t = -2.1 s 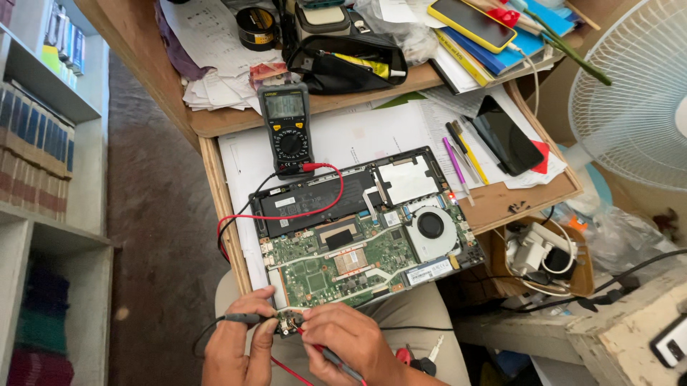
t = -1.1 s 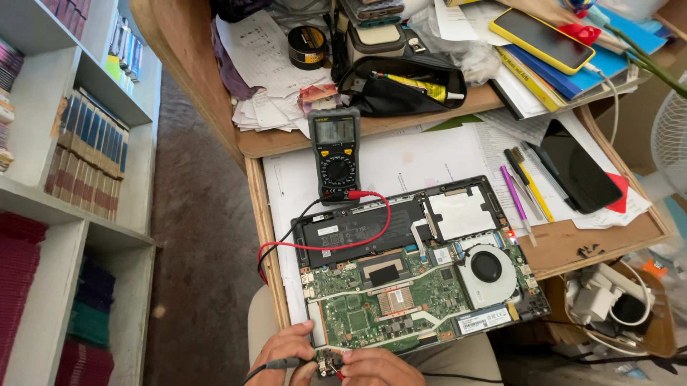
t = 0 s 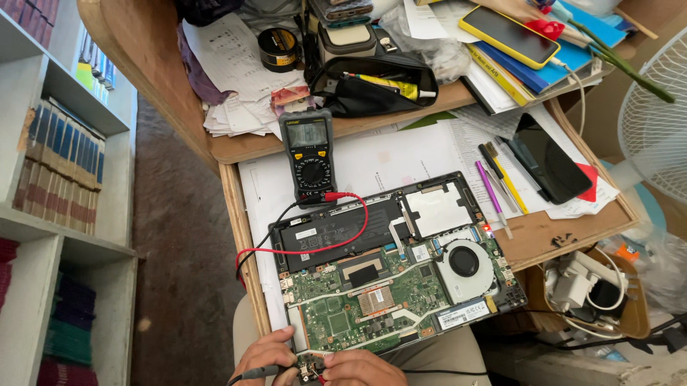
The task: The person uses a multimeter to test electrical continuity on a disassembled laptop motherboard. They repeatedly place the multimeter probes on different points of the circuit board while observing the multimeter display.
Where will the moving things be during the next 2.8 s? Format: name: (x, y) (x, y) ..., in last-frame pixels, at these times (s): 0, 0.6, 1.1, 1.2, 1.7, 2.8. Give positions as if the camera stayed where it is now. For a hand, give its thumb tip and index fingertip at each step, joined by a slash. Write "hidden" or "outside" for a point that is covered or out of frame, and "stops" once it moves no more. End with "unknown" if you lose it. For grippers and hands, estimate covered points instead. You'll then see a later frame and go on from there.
right hand: (333, 379)/(321, 379) (333, 379)/(322, 380) (333, 379)/(321, 381) (334, 379)/(322, 382) (336, 379)/(323, 381) outside

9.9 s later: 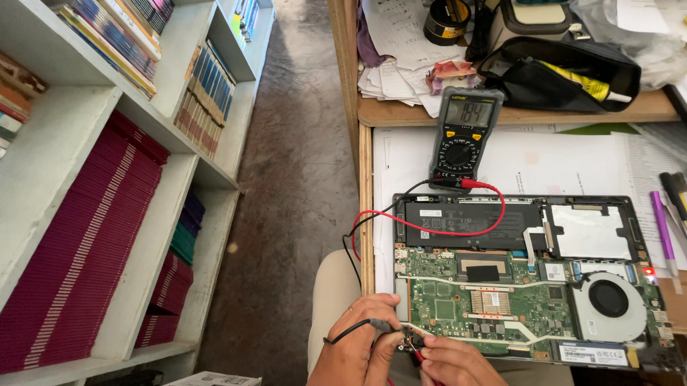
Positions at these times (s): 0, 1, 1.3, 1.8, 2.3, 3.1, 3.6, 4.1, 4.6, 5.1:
red multimeter probe: (422, 359) (438, 383) (438, 383) (443, 384) outside outside outside outside outside outside
right hand: (418, 381)/(420, 365) (422, 356)/(419, 373) (424, 355)/(420, 374) (427, 357)/(422, 368) (426, 356)/(421, 371) (426, 356)/(423, 371) (424, 364)/(422, 369) (424, 362)/(424, 369) (428, 364)/(430, 357) (423, 362)/(424, 368)

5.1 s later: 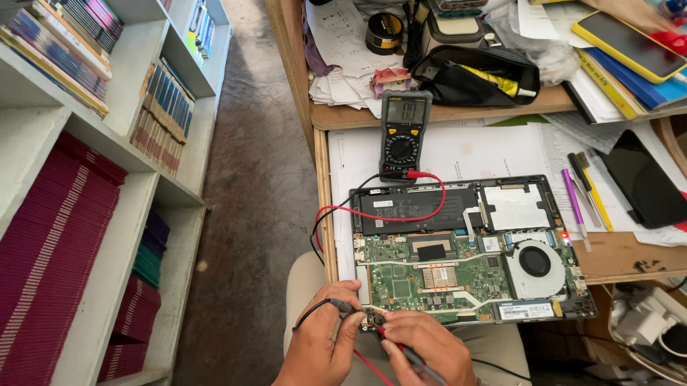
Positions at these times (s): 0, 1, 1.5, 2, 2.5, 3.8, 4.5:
black multimeter probe: (341, 306) (342, 306) (342, 306) (343, 306) (342, 308) (311, 327) (318, 321)
left hand: (356, 313)/(359, 313) (356, 313)/(359, 313) (356, 314)/(359, 313) (358, 313)/(361, 313) (357, 315)/(360, 311) (325, 333)/(335, 327) (327, 330)/(339, 322)
right hand: (384, 335)/(386, 341) (384, 336)/(386, 340) (385, 336)/(386, 342) (386, 338)/(386, 342) (388, 337)/(387, 339) outside (408, 382)/(375, 331)

